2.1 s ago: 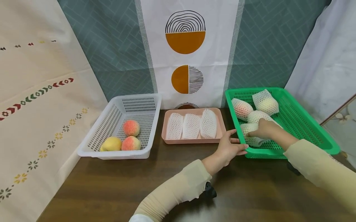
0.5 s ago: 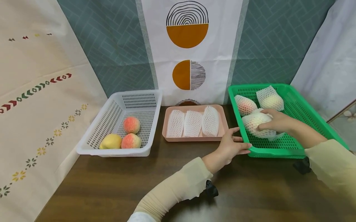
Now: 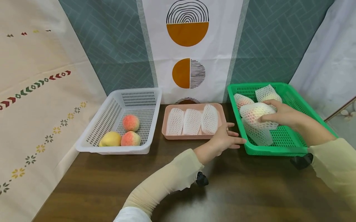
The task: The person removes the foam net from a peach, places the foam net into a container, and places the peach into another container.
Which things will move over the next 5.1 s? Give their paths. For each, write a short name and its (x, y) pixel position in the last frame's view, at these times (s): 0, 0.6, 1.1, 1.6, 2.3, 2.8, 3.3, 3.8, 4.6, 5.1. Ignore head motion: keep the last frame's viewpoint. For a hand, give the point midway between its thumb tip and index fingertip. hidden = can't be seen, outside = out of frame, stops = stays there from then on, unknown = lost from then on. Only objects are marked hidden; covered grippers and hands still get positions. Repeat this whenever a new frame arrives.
pale yellow peach: (259, 115) (245, 115) (230, 126) (215, 136) (203, 159) (202, 164) (200, 168) (195, 168) (194, 168) (198, 168)
white foam net: (258, 115) (244, 115) (230, 127) (216, 137) (204, 160) (203, 164) (200, 168) (195, 168) (193, 168) (198, 168)
left hand: (238, 131) (228, 115) (218, 123) (205, 134) (196, 157) (194, 163) (193, 166) (184, 164) (171, 170) (179, 171)
right hand: (259, 110) (245, 110) (231, 121) (218, 133) (206, 158) (204, 162) (206, 162) (205, 160) (192, 165) (198, 165)

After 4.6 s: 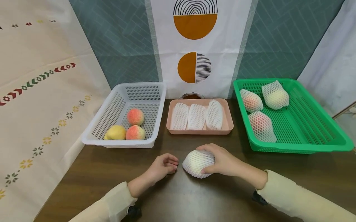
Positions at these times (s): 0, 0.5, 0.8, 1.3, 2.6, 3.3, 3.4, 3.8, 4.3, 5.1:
pale yellow peach: (200, 163) (203, 163) (204, 162) (205, 162) (203, 164) (192, 154) (190, 151) (182, 147) (163, 123) (141, 110)
white foam net: (199, 163) (203, 163) (204, 162) (207, 162) (210, 164) (212, 156) (213, 154) (213, 152) (205, 133) (204, 102)
left hand: (176, 165) (184, 166) (184, 162) (192, 161) (199, 162) (192, 150) (189, 148) (180, 142) (159, 120) (137, 106)
right hand: (197, 161) (204, 160) (207, 159) (212, 161) (215, 167) (221, 155) (221, 152) (220, 148) (213, 133) (211, 107)

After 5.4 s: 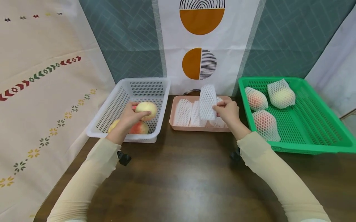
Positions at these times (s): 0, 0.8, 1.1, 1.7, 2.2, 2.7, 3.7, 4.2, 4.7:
pale yellow peach: (146, 111) (152, 111) (152, 113) (151, 117) stops
left hand: (142, 108) (150, 109) (150, 112) (149, 112) (156, 101) (180, 99) (232, 120) (250, 126) (252, 126)
right hand: (214, 106) (211, 112) (211, 111) (211, 106) (216, 100) (236, 92) (268, 105) (271, 114) (266, 119)

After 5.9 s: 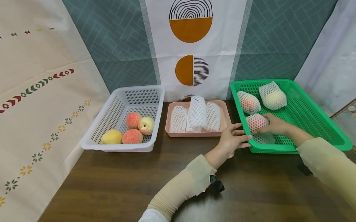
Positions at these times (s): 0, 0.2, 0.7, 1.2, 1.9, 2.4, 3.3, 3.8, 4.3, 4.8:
red peach: (257, 125) (257, 124) (258, 125) (260, 123) (264, 116) (269, 111) (258, 119) (245, 124) (231, 132) (218, 148)
white foam net: (260, 128) (260, 128) (262, 128) (263, 127) (267, 121) (273, 115) (263, 123) (250, 127) (236, 135) (222, 151)
left hand: (247, 130) (247, 130) (247, 130) (247, 129) (246, 129) (239, 125) (238, 115) (229, 119) (217, 129) (207, 149)
right hand: (257, 123) (258, 123) (258, 123) (261, 120) (265, 114) (270, 108) (258, 114) (244, 120) (229, 130) (217, 144)

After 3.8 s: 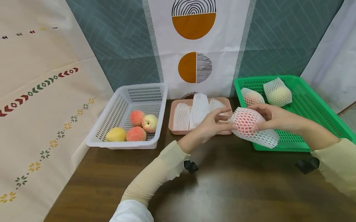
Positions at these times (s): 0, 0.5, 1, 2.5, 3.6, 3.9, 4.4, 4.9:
red peach: (248, 123) (234, 131) (221, 146) (213, 162) (208, 162) (207, 163) (205, 162) (202, 162)
white foam net: (253, 127) (239, 134) (225, 148) (217, 164) (215, 165) (214, 165) stops
left hand: (232, 117) (220, 127) (210, 147) (199, 156) (203, 161) (202, 161) (202, 162) (199, 161)
right hand: (247, 119) (232, 128) (220, 143) (211, 159) (214, 165) (213, 166) (212, 167) (212, 164)

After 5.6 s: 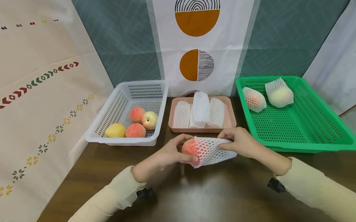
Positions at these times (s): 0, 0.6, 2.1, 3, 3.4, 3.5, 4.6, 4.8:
red peach: (193, 150) (186, 140) (125, 104) (121, 112) (122, 115) (122, 116) (118, 118) (118, 118)
white foam net: (213, 151) (208, 139) (216, 96) (211, 105) (211, 106) (212, 106) (215, 108) (215, 108)
left hand: (194, 150) (186, 137) (118, 101) (117, 110) (117, 112) (118, 112) (131, 100) (143, 99)
right hand: (215, 146) (214, 134) (222, 97) (216, 106) (217, 108) (218, 107) (221, 98) (223, 93)

